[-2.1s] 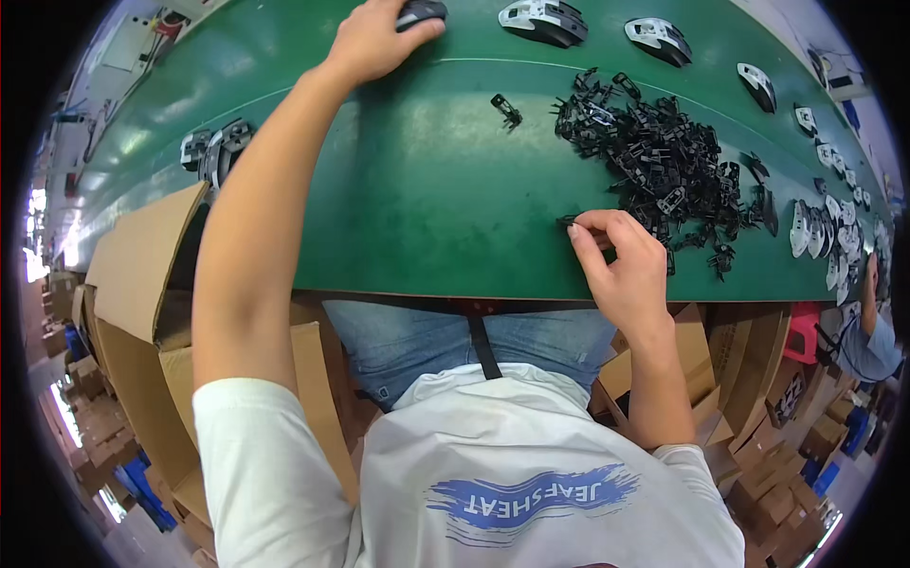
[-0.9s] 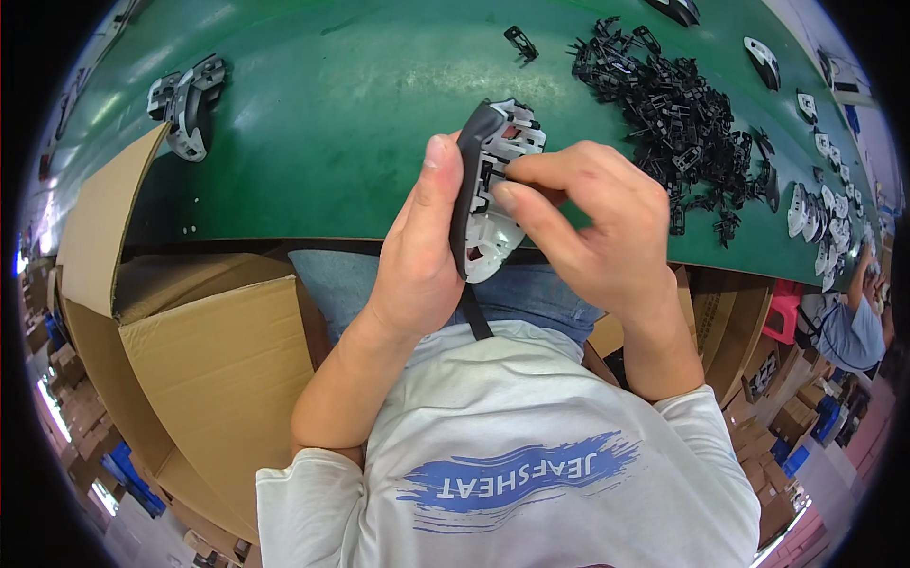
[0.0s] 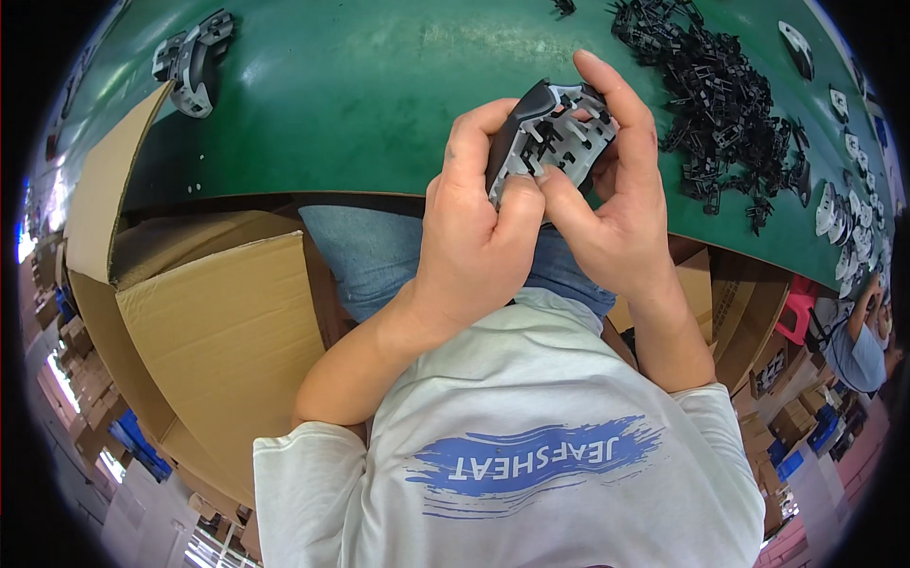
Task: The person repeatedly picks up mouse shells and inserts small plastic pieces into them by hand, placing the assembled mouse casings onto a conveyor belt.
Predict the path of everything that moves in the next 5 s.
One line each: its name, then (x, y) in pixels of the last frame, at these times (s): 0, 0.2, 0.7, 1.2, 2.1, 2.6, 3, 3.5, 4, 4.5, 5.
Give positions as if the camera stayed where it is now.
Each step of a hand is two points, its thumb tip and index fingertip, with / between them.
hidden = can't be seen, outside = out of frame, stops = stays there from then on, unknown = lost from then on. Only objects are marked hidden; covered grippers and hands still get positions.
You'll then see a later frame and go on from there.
black and white mouse shell: (552, 145) (544, 151) (281, 286) (132, 323) hidden hidden hidden hidden hidden hidden hidden
black and white mouse shell: outside outside outside outside outside outside (473, 93) (539, 141) (554, 159) (552, 141) (542, 154)
small black plastic clip: (539, 149) (527, 159) (292, 288) hidden hidden hidden hidden hidden hidden hidden hidden
small black plastic clip: (563, 6) (563, 6) (563, 6) (520, 32) (550, 85) (551, 58) (547, 123) (527, 136) (544, 151) (548, 138) (535, 157)
left hand: (519, 172)/(522, 105) (514, 174)/(510, 115) (278, 350)/(260, 226) (132, 322)/(144, 301) unknown
right hand: (549, 175)/(575, 67) (544, 171)/(575, 65) (522, 101)/(518, 9) (549, 36)/(546, 27) (555, 90)/(547, 71) (551, 82)/(545, 63) (571, 133)/(571, 106) (556, 146)/(556, 134) (567, 146)/(589, 60) (558, 170)/(573, 67) (554, 176)/(559, 75)

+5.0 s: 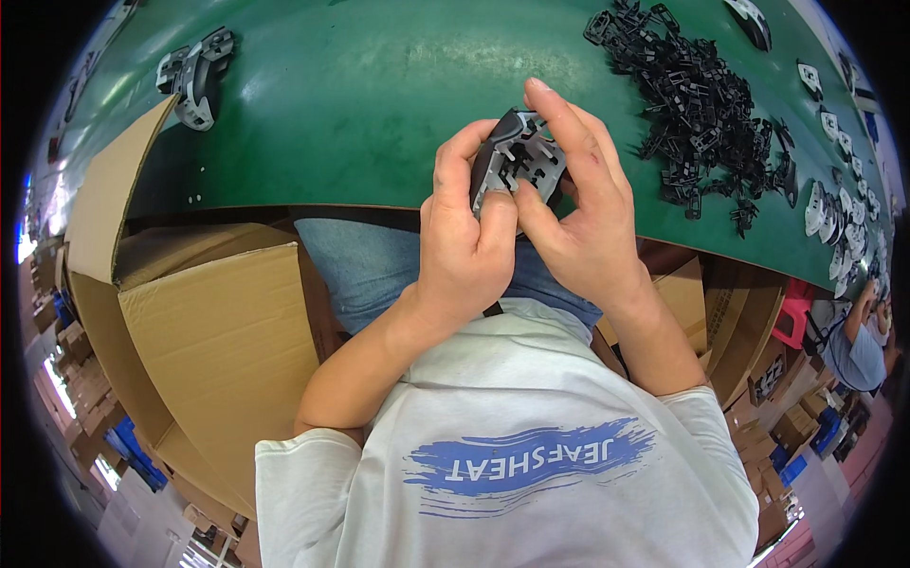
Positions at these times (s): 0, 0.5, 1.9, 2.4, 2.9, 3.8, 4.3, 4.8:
black and white mouse shell: (518, 165) (521, 174) (92, 400) hidden hidden hidden hidden hidden
black and white mouse shell: outside outside outside outside outside (479, 76) (511, 132) (516, 144)
small black plastic clip: hidden hidden hidden hidden hidden (499, 84) (515, 121) (513, 131)
left hand: (494, 190)/(487, 124) (497, 202)/(495, 134) (112, 432)/(83, 386) (145, 325)/(146, 299) outside (382, 42)/(479, 19) (452, 80)/(528, 63) (452, 95)/(526, 75)
right hand: (530, 185)/(529, 89) (534, 195)/(530, 95) (565, 78)/(553, 31) (572, 81)/(575, 62) (555, 135)/(561, 111) (530, 95)/(548, 26) (544, 126)/(555, 82) (534, 151)/(549, 90)

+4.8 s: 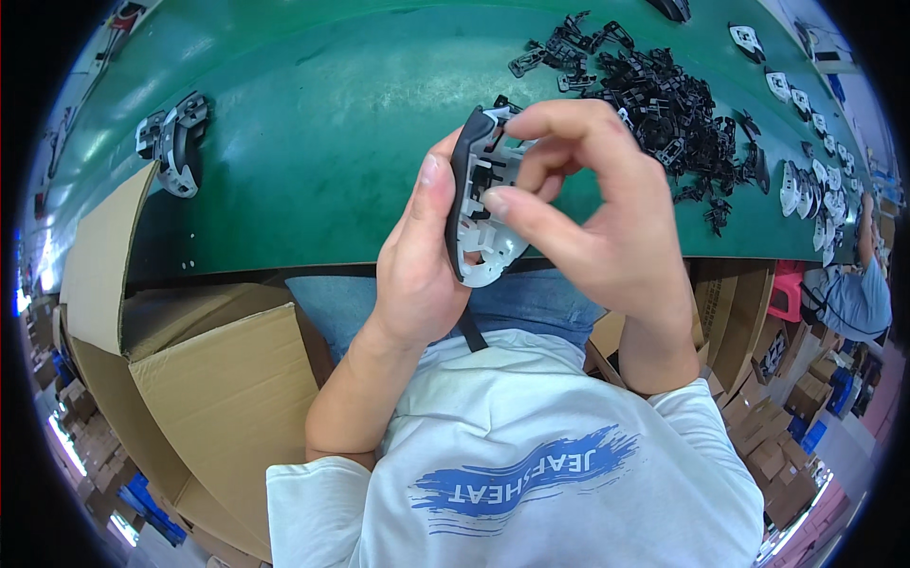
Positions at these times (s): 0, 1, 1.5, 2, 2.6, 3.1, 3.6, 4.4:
black and white mouse shell: (488, 195) (499, 200) (262, 354) hidden hidden hidden hidden hidden
black and white mouse shell: (176, 156) (176, 156) (176, 156) (176, 156) (175, 145) (168, 132) (380, 277) (436, 212)
small black plastic clip: (518, 107) (518, 107) (513, 121) (508, 134) (521, 145) (526, 169) (462, 266) (505, 209)
left hand: (423, 160)/(490, 126) (475, 227)/(458, 150) (270, 403)/(232, 308) (183, 425)/(188, 410) (190, 157)/(160, 134) (168, 115)/(152, 113) (322, 215)/(412, 215) (323, 190)/(442, 152)
right hand: (505, 204)/(513, 144) (509, 222)/(519, 126) (495, 181)/(494, 106) (527, 139)/(516, 120) (544, 146)/(540, 124) (545, 170)/(542, 156) (473, 242)/(463, 225) (513, 219)/(525, 197)

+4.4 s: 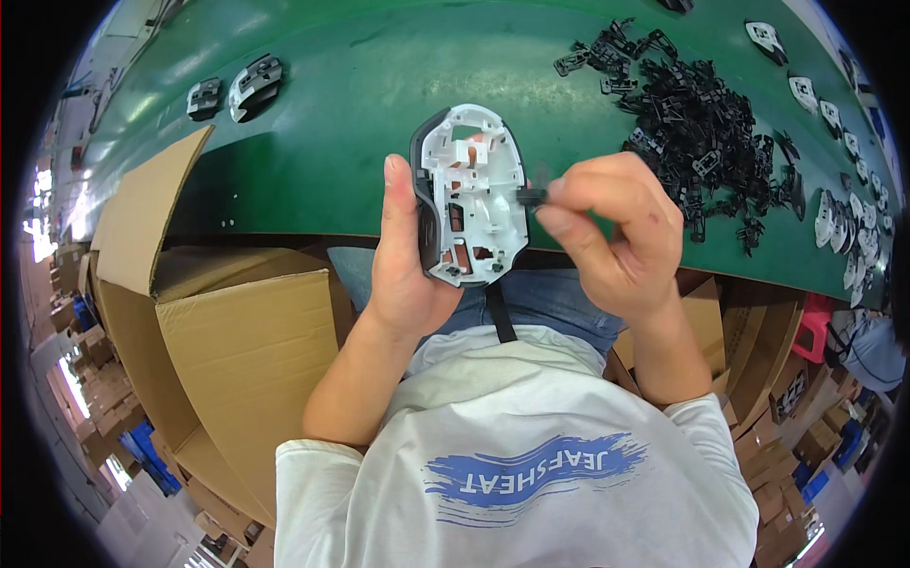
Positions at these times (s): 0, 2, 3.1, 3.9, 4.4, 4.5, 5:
black and white mouse shell: (471, 195) (447, 226) (464, 176) (488, 199) (500, 198) (502, 200) (520, 212)
small black plastic clip: (533, 195) hidden hidden (484, 180) (490, 194) (493, 189) (513, 207)
left hand: (365, 162)/(479, 138) (401, 185)/(455, 181) (418, 200)/(412, 114) (416, 191)/(465, 128) (431, 171)/(481, 123) (441, 170)/(487, 125) (464, 185)/(512, 144)
right hand: (540, 205)/(553, 184) (507, 211)/(503, 197) (485, 207)/(477, 175) (501, 188)/(524, 179) (512, 192)/(519, 188) (515, 195)/(521, 186) (530, 186)/(551, 139)

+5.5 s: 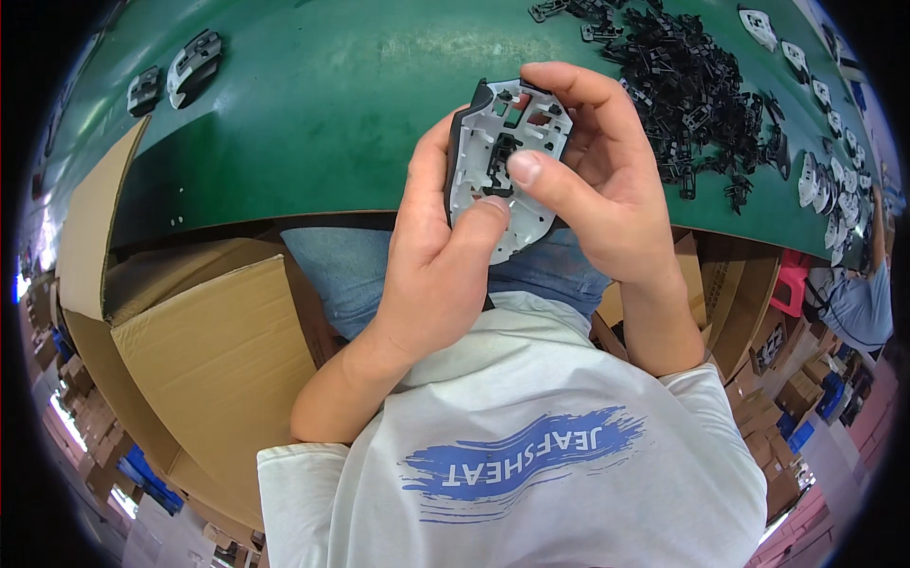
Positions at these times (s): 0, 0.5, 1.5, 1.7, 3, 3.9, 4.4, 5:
black and white mouse shell: (195, 67) (195, 67) (195, 67) (195, 67) outside (558, 157) (576, 156) (581, 165)
small black plastic clip: hidden hidden hidden (529, 42) (610, 94) (560, 158) (573, 154) (572, 155)
left hand: (494, 209)/(481, 118) (470, 197)/(470, 123) (179, 389)/(182, 373) (211, 387)/(213, 371) outside (485, 120)/(580, 84) (526, 129)/(555, 67) (554, 174)/(571, 83)
right hand: (520, 171)/(527, 78) (506, 191)/(513, 87) (528, 52)/(523, 29) (530, 62)/(525, 30) (613, 104)/(637, 70) (607, 157)/(586, 122) (599, 154)/(601, 128) (597, 172)/(600, 147)

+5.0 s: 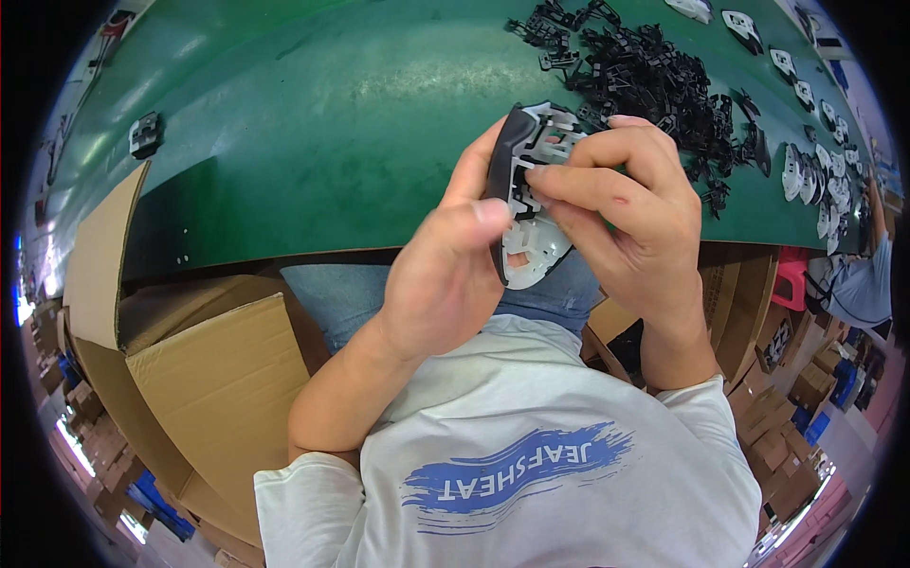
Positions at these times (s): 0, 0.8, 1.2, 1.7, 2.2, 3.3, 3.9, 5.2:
black and white mouse shell: (532, 196) (530, 185) (496, 189) (471, 188) hidden hidden hidden hidden
black and white mouse shell: (145, 135) (145, 135) (145, 135) (145, 135) (145, 135) (145, 135) (166, 123) (296, 86)
small black plastic clip: hidden hidden hidden hidden hidden (534, 40) (483, 89) (395, 107)
left hand: (495, 211)/(520, 118) (508, 228)/(508, 153) (474, 214)/(465, 155) (437, 200)/(423, 150) (212, 385)/(200, 340) (108, 152)/(108, 121) (154, 147)/(163, 86) (290, 94)/(269, 77)
right hand: (550, 199)/(545, 178) (537, 203)/(559, 113) (506, 219)/(528, 134) (477, 211)/(491, 136) (457, 174)/(440, 101) (546, 64)/(548, 57) (506, 119)/(510, 104) (404, 115)/(400, 90)

